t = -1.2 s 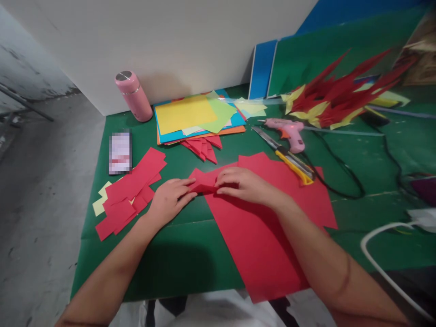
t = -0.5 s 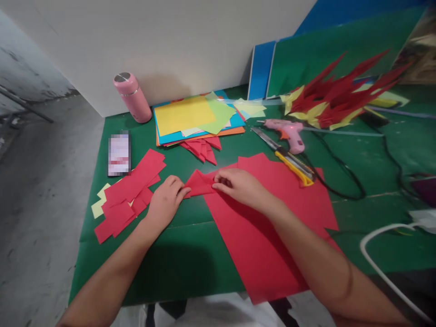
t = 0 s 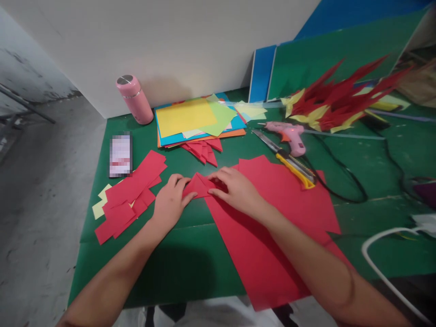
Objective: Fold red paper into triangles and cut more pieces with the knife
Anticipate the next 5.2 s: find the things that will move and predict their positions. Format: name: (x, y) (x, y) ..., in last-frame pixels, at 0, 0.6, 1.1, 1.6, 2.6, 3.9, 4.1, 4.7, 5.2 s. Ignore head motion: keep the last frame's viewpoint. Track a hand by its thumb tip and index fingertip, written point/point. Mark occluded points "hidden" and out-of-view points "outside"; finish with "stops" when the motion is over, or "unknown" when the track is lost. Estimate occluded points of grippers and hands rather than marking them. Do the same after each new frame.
folded red paper triangle: (199, 186) (200, 187) (200, 187) (200, 188) (201, 189) (205, 178) (206, 180) (202, 188) (197, 181)
left hand: (194, 190)/(189, 181) (196, 191)/(193, 179) (197, 192)/(195, 181) (199, 194)/(196, 183) (201, 194)/(197, 185) (188, 183)/(183, 184) (189, 185)/(179, 182) (197, 193)/(187, 181) (188, 186)/(192, 179)
right hand: (209, 188)/(208, 181) (207, 190)/(203, 180) (207, 189)/(201, 177) (201, 190)/(198, 176) (205, 179)/(205, 180) (217, 168)/(217, 169) (217, 167)/(216, 168) (208, 176)/(208, 177) (205, 182)/(205, 183)

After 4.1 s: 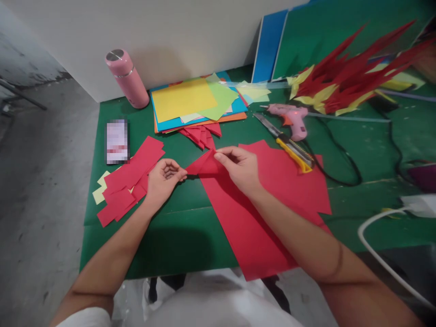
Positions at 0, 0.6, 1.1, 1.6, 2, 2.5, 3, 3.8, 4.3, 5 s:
folded red paper triangle: (204, 165) (200, 173) (194, 167) (194, 169) (195, 170) (196, 171) (199, 172) stops
left hand: (187, 171)/(177, 168) (194, 178)/(185, 167) (186, 172)/(190, 165) (194, 178)/(192, 169) (195, 177)/(193, 171) (197, 178)/(194, 170) (188, 174)/(193, 173) (191, 177)/(194, 169) (189, 176)/(191, 164) (191, 177)/(194, 177)
right hand: (215, 153)/(214, 154) (206, 161)/(206, 163) (203, 167)/(203, 169) (201, 174)/(199, 161) (202, 178)/(200, 156) (202, 179)/(202, 160) (211, 170)/(208, 165) (203, 171)/(198, 163) (209, 169)/(204, 169) (207, 169)/(202, 171)

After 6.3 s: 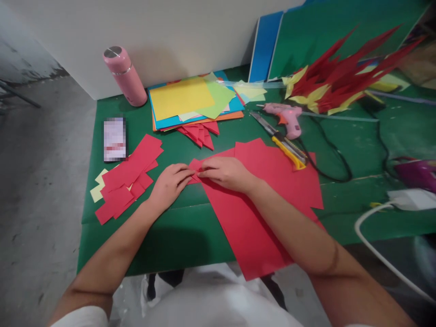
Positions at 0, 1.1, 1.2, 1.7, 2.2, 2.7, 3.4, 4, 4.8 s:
left hand: (191, 176)/(195, 172) (188, 172)/(191, 170) (188, 171)/(191, 171) (185, 172)/(188, 172) (192, 178)/(197, 177) (190, 183)/(200, 180) (186, 182)/(198, 180) (194, 181)/(197, 177) (194, 161)/(199, 159)
right hand: (202, 174)/(198, 175) (204, 168)/(199, 170) (205, 168)/(199, 170) (205, 172)/(200, 173) (206, 173)/(201, 175) (207, 172)/(202, 174) (201, 176)/(193, 173) (200, 182)/(190, 172) (213, 169)/(203, 172)

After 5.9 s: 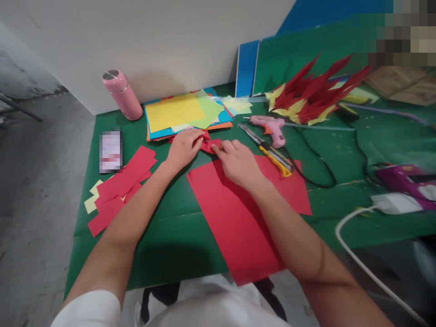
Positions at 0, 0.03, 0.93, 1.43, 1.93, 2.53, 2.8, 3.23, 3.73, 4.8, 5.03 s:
stack of red paper strips: (127, 177) (127, 177) (127, 177) (130, 177) (133, 180) (134, 178) (132, 169) (189, 170) (207, 162) (205, 189) (203, 191)
left hand: (200, 138)/(206, 134) (201, 138)/(206, 135) (202, 147)/(208, 140) (152, 188)/(132, 162) (139, 198)/(131, 182) (141, 185)/(121, 168) (127, 174)/(124, 173) (185, 175)/(178, 170) (203, 174)/(202, 168) (213, 193)/(222, 187) (210, 188)/(218, 179)
right hand: (221, 155)/(212, 148) (220, 155)/(211, 147) (223, 149)/(215, 148) (222, 156)/(212, 160) (221, 157)/(213, 160) (221, 158)/(212, 161) (220, 158)/(212, 162) (215, 156)/(205, 147) (207, 164)/(206, 155) (215, 151)/(205, 147) (214, 150)/(204, 152)

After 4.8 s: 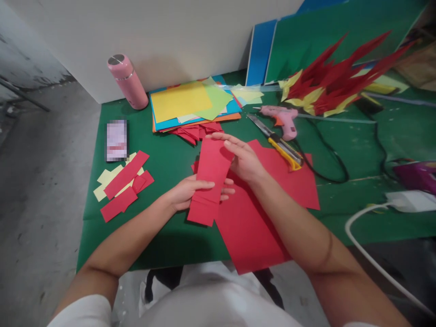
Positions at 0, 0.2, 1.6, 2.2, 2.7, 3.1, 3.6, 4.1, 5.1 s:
stack of red paper strips: (211, 179) (208, 181) (212, 153) (204, 150) (201, 151) (203, 156) (204, 171) (205, 174) (210, 184)
left hand: (218, 183)/(227, 178) (215, 179)/(224, 170) (199, 163)/(210, 160) (191, 155)/(186, 153) (191, 161)/(181, 146) (185, 157)/(181, 146) (187, 167)/(194, 162) (197, 171)/(201, 164) (200, 167)/(193, 154)
right hand: (222, 141)/(212, 137) (221, 140)/(210, 143) (232, 135)/(231, 130) (217, 146)/(220, 142) (215, 150)/(216, 132) (218, 147)/(219, 134) (218, 165)/(217, 163) (210, 169)/(213, 165) (207, 166)/(213, 168)

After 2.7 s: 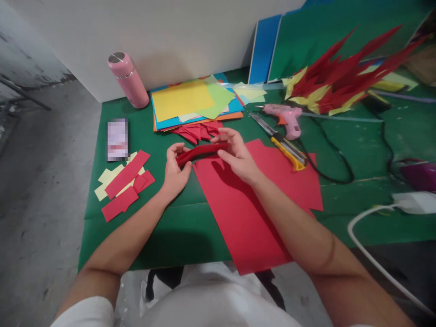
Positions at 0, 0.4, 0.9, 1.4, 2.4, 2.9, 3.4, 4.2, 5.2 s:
stack of red paper strips: (203, 151) (204, 156) (206, 171) (206, 174) (212, 185) stops
single red paper strip: hidden hidden hidden hidden (205, 171) (206, 170) (205, 161) (205, 160) (212, 157)
left hand: (193, 160)/(183, 145) (187, 157)/(183, 145) (188, 167)/(196, 161) (198, 170)/(203, 164) (201, 167)/(194, 154) (197, 164)/(195, 154) (190, 155)/(185, 156) (187, 156)/(184, 152) (202, 165)/(198, 169)
right hand: (217, 149)/(218, 131) (220, 146)/(222, 133) (220, 164)/(219, 163) (212, 168)/(215, 164) (208, 165)/(215, 167) (214, 157)/(212, 162) (213, 159)/(216, 135) (217, 163)/(210, 160) (216, 157)/(217, 156)

